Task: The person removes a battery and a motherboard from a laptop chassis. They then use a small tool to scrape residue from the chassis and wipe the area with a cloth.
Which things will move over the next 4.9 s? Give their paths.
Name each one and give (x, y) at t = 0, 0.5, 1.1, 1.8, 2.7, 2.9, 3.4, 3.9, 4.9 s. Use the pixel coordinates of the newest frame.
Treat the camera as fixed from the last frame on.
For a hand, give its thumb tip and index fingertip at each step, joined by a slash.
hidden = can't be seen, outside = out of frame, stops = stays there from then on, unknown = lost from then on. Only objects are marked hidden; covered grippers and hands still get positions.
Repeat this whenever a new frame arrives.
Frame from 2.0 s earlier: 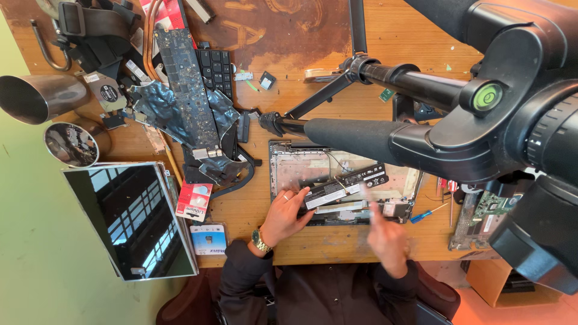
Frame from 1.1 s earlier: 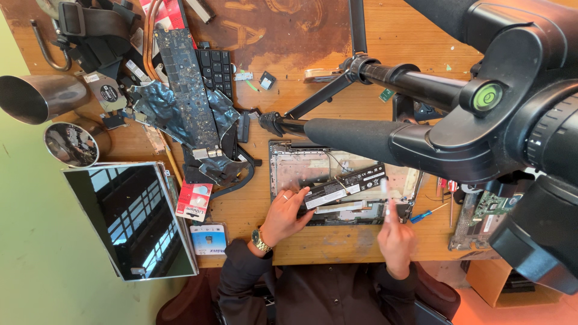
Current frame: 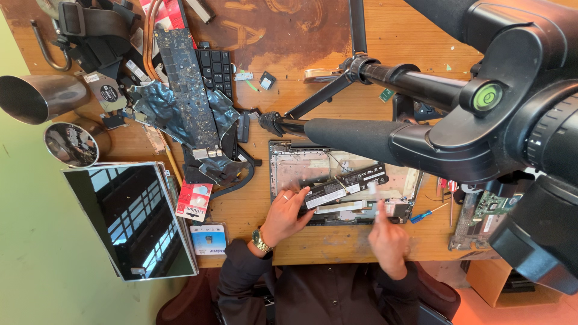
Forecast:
black laptop battery: (345, 185) (346, 184) (347, 184) (347, 184) (348, 188) (342, 185) (338, 180) (344, 188) (385, 178)
pink toothbrush: (379, 205) (377, 199) (361, 206) (366, 200) (435, 209) (440, 207) (433, 201) stops
left hand: (312, 209)/(307, 186) (313, 207)/(308, 184) (315, 208)/(309, 186) (314, 207)/(308, 188) (314, 213)/(307, 195) (306, 207)/(303, 192) (306, 205)/(303, 196) (307, 202)/(309, 190) (314, 212)/(310, 205)
right hand: (379, 217)/(384, 202) (379, 213)/(379, 197) (366, 213)/(363, 200) (371, 216)/(368, 197) (432, 224)/(439, 215) (435, 218)/(442, 210) (369, 187)/(384, 165) (377, 187)/(385, 179) (396, 194)/(417, 178)

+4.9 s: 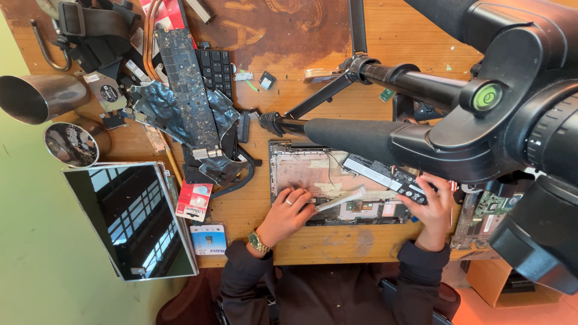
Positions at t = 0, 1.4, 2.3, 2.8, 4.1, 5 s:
black laptop battery: (385, 178) (442, 195) (448, 205) stops
white ribbon cable with blue ends: (339, 200) (331, 199) (331, 199) (331, 199) (269, 187) hidden
green motherboard: (495, 211) (495, 211) (495, 211) (493, 208) (398, 209) (315, 183)
left hand: (314, 212)/(310, 205) (307, 205)/(307, 199) (307, 204)/(308, 199) (308, 204)/(308, 199) (250, 216)/(247, 213) (322, 237)/(331, 235)
right hand: (396, 195)/(417, 178) (431, 202)/(456, 198) (465, 213)/(506, 213) (473, 207)/(510, 202) (403, 244)/(411, 219) (374, 228)/(391, 207)

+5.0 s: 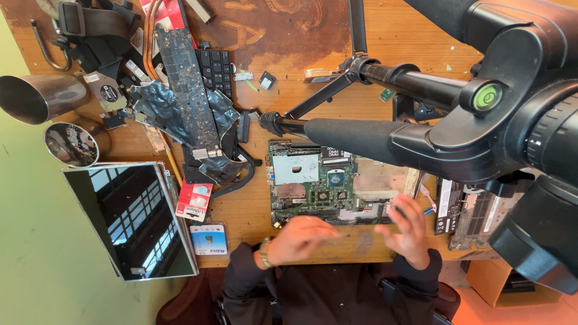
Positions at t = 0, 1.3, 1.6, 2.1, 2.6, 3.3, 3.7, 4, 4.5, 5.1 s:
white ribbon cable with blue ends: hidden (398, 196) (396, 185) (376, 180) (374, 180) (374, 180) (375, 180) (375, 180) (425, 198) (391, 228)
left hand: (322, 238)/(331, 236) (373, 220)/(372, 211) (351, 213)/(358, 204) (348, 206)/(355, 193) (348, 207)/(355, 194) (347, 207)/(355, 195) (348, 207)/(355, 195) (348, 207)/(355, 195) (352, 220)/(356, 197) (283, 180)/(284, 157)
right hand: (374, 228)/(391, 208) (384, 212)/(385, 210) (387, 205)/(400, 196) (368, 203)/(371, 198) (368, 201)/(371, 197) (365, 206)/(369, 199) (365, 205)/(368, 198) (365, 205)/(368, 198) (405, 213)/(405, 210) (379, 217)/(383, 213)

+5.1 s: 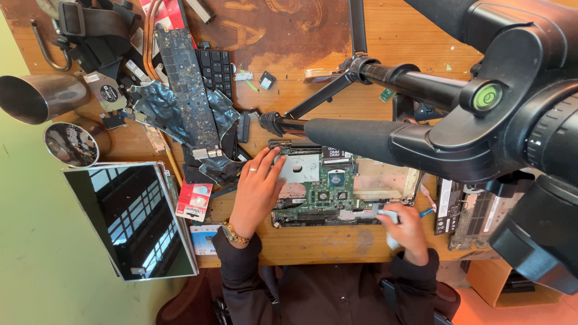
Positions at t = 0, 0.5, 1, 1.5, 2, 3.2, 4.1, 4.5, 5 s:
white ribbon cable with blue ends: (391, 227) (368, 210) (387, 245) (423, 219) (407, 197) (416, 188) (387, 210) (406, 198) (408, 196)
green motherboard: (314, 183) (315, 183) (328, 211) (354, 200) (330, 183) (324, 179) stops
left hand: (283, 180)/(283, 156) (284, 182)/(286, 157) (295, 226)/(282, 183) (285, 216)/(284, 203) (283, 207)/(279, 198) (387, 201)/(389, 195) (378, 204)/(382, 191) (374, 200)/(380, 194) (369, 200)/(374, 198)
right hand: (379, 217)/(383, 212) (356, 213)/(362, 196) (383, 239)/(384, 223) (422, 195)/(421, 206) (399, 160)/(398, 166) (397, 205)/(399, 192) (404, 189)/(402, 187) (434, 200)/(435, 196) (425, 201)/(435, 193)

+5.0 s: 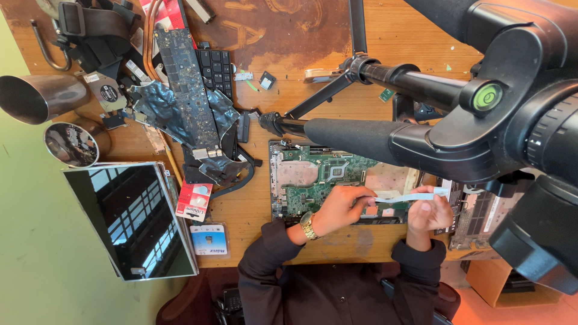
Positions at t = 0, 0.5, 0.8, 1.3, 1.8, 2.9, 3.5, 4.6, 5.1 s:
white ribbon cable with blue ends: (409, 197) (411, 192) (415, 203) (377, 217) (409, 197) (398, 192) (389, 190) (346, 194) (338, 208)
left hand: (369, 200)/(374, 199) (375, 199)/(379, 195) (371, 193)/(375, 189) (373, 198)/(370, 194) (354, 189)/(365, 176) (362, 179)/(365, 172) (366, 180)/(369, 176) (347, 193)/(352, 190) (334, 195)/(345, 197)
right hand: (426, 201)/(436, 194) (430, 193)/(439, 186) (428, 216)/(430, 208) (370, 209)/(379, 193) (392, 185)/(396, 178) (377, 180)/(379, 172) (375, 184)/(379, 176) (365, 198)/(366, 194) (352, 226)/(352, 221)

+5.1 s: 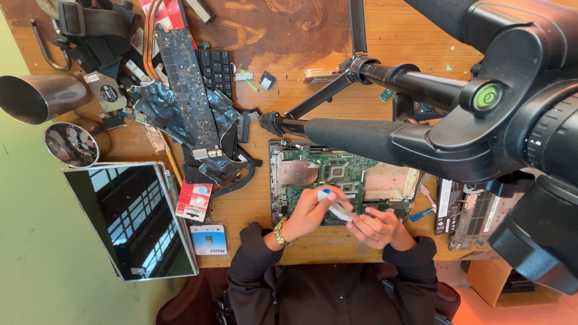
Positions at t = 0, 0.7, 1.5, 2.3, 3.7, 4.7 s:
pink toothbrush: (432, 202) (432, 202) (432, 202) (431, 202) (383, 226) (383, 230)
white ribbon cable with blue ends: (338, 209) (359, 203) (358, 202) (342, 217) (345, 233) (367, 216)
left hand: (334, 195)/(344, 197) (360, 213)/(358, 193) (357, 205)/(358, 197) (355, 201)/(360, 196) (362, 208)/(373, 205) (363, 216)/(368, 209)
right hand: (351, 227)/(352, 222) (367, 201)/(372, 194) (370, 199)/(367, 199) (420, 195)/(430, 189) (383, 216)/(384, 211) (380, 224)/(388, 222)

